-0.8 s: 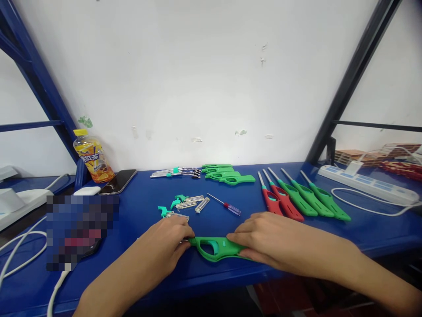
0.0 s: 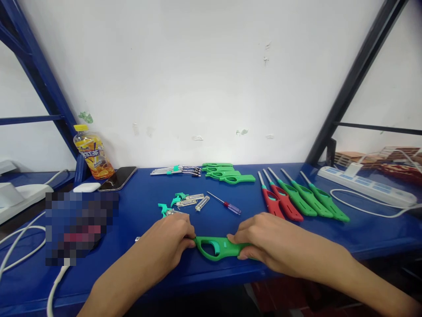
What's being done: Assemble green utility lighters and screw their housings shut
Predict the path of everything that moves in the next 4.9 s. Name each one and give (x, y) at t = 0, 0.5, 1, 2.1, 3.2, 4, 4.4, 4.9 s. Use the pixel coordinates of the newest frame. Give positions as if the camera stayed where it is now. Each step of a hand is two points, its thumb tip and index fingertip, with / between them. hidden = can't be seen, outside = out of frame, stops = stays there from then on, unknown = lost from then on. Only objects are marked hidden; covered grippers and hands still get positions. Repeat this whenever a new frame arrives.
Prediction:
green utility lighter with metal nozzle: (208, 247) (208, 248) (208, 237) (213, 232) (223, 232) (222, 234) (213, 223) (215, 230)
green housing cover half: (227, 248) (227, 249) (226, 243) (237, 238) (249, 239) (248, 240) (238, 227) (242, 230)
left hand: (190, 238)/(192, 250) (190, 238)/(192, 250) (189, 234)/(193, 239) (196, 233)/(204, 231) (212, 226)/(223, 221) (209, 229)/(225, 224) (203, 217)/(208, 211) (210, 230)/(221, 218)
right hand: (239, 256)/(238, 257) (235, 256)/(230, 253) (229, 254)/(225, 241) (239, 241)/(233, 237) (248, 231)/(242, 242) (244, 235)/(243, 249) (262, 210)/(241, 215) (257, 211)/(243, 223)

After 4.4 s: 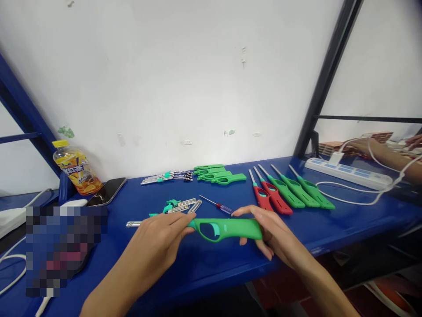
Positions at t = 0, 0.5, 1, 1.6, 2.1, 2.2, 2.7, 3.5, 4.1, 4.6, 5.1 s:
green utility lighter with metal nozzle: (203, 228) (207, 234) (202, 241) (200, 245) (200, 245) (200, 245) (200, 245) (198, 245) (197, 243) (193, 244) (192, 245)
green housing cover half: (228, 229) (232, 231) (224, 236) (217, 240) (217, 240) (217, 240) (217, 240) (216, 241) (216, 241) (211, 243) (210, 246)
small screwdriver with red and purple handle: (218, 206) (218, 206) (218, 206) (218, 206) (221, 208) (221, 208) (229, 208) (230, 211) (232, 212) (224, 217) (225, 216)
clear fuel tank with teal trigger: (160, 222) (160, 222) (160, 222) (160, 222) (165, 224) (164, 223) (176, 226) hidden hidden hidden hidden
left hand: (192, 223)/(198, 217) (200, 236)/(211, 222) (199, 241)/(203, 247) (166, 223)/(179, 224) (147, 229)/(173, 215) (145, 232)/(172, 216) (154, 233)/(184, 219) (182, 225)/(193, 218) (187, 222)/(190, 228) (185, 224)/(189, 231) (178, 222)/(189, 227)
right hand: (250, 210)/(231, 216) (245, 210)/(234, 224) (232, 230)/(232, 233) (230, 225)/(223, 225) (234, 221)/(222, 214) (235, 221)/(222, 215) (244, 211)/(232, 218) (240, 214)/(231, 220) (237, 219)/(229, 221) (232, 225)/(223, 226) (234, 226)/(226, 226)

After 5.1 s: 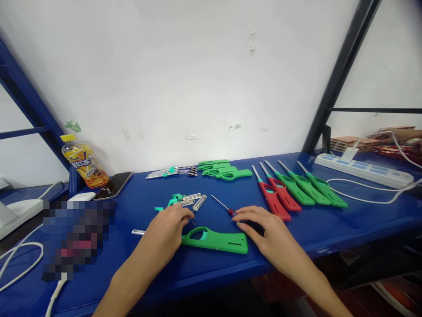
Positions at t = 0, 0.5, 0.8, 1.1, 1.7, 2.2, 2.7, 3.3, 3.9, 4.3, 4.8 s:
small screwdriver with red and purple handle: (230, 211) (230, 212) (231, 212) (231, 212) (237, 213) (237, 214) (237, 214) (239, 213) (239, 213) stops
left hand: (183, 216)/(194, 221) (191, 219)/(191, 228) (189, 209)/(192, 217) (189, 209)/(190, 217) (198, 202)/(197, 211) (205, 206)/(205, 213) (206, 204)/(205, 210) (207, 206)/(207, 212) (209, 207)/(207, 212) (208, 208)/(209, 213) (209, 211)/(210, 215)
right hand: (240, 221)/(231, 221) (241, 220)/(233, 221) (243, 219)/(235, 221) (244, 217)/(235, 218) (253, 209)/(244, 206) (253, 210)/(244, 206) (254, 210)/(245, 207) (256, 209)/(248, 206) (256, 207)/(248, 205) stops

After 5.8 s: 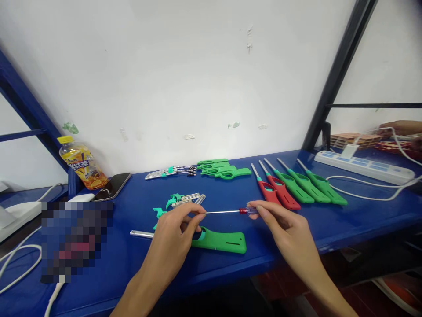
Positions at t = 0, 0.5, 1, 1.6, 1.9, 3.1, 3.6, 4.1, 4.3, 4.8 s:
green utility lighter with metal nozzle: (196, 240) (196, 240) (196, 240) (195, 238) (195, 238) (182, 245) stops
green housing cover half: (215, 240) (215, 240) (215, 240) (212, 237) (212, 238) (201, 240) stops
small screwdriver with red and purple handle: (240, 211) (244, 215) (269, 206) (253, 209) (251, 215) (234, 207) (227, 215) (232, 215) stops
left hand: (202, 213)/(206, 218) (202, 218)/(209, 225) (230, 226)/(237, 228) (237, 234)/(248, 233) (238, 238)/(247, 232) (226, 239)/(235, 225) (224, 227)/(233, 236) (225, 227)/(235, 236) stops
right hand: (257, 207)/(249, 205) (266, 210)/(258, 207) (289, 182)/(275, 182) (251, 192)/(235, 186) (245, 197)/(234, 200) (212, 188)/(228, 214) (219, 195)/(218, 212) (226, 198)/(225, 200) (225, 202)/(246, 203) (224, 199)/(226, 206)

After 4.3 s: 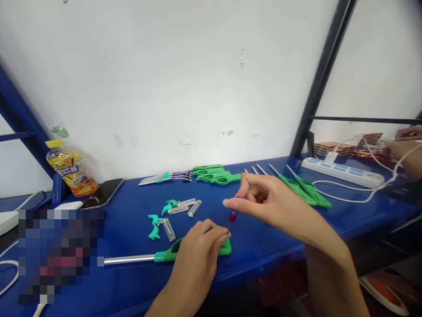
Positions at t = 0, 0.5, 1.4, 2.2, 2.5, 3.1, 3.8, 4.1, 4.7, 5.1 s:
small screwdriver with red and purple handle: (232, 218) (230, 217) (230, 218) (228, 219) (229, 219) (229, 219) (229, 220) (228, 221) (230, 194) (225, 202)
left hand: (222, 233)/(232, 239) (222, 232)/(233, 241) (220, 232)/(232, 243) (219, 232)/(233, 240) (220, 234)/(233, 241) (220, 234)/(232, 242) (220, 234)/(233, 243) (220, 234)/(232, 243) (220, 234)/(229, 235) (224, 247)/(229, 242)
right hand: (223, 206)/(242, 207) (222, 203)/(224, 210) (222, 198)/(225, 212) (218, 204)/(224, 205) (216, 208)/(230, 207) (224, 196)/(225, 212) (218, 209)/(235, 209) (221, 210)/(225, 216) (230, 181)/(233, 188) (225, 210)/(222, 208)

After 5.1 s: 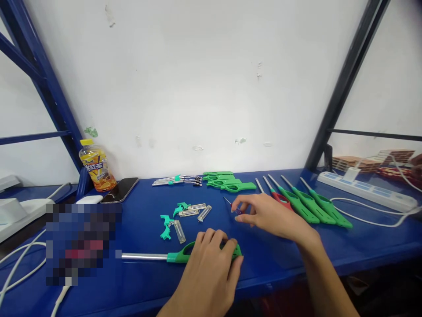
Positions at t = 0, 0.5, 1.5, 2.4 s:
green utility lighter with metal nozzle: (188, 255) (192, 248) (218, 214) (214, 212)
green housing cover half: (208, 253) (210, 254) (215, 228) (212, 226)
left hand: (235, 255)/(240, 251) (220, 265)/(232, 249) unknown
right hand: (236, 217)/(233, 215) (225, 217)/(224, 223) (210, 201)/(221, 217) (207, 201)/(217, 216)

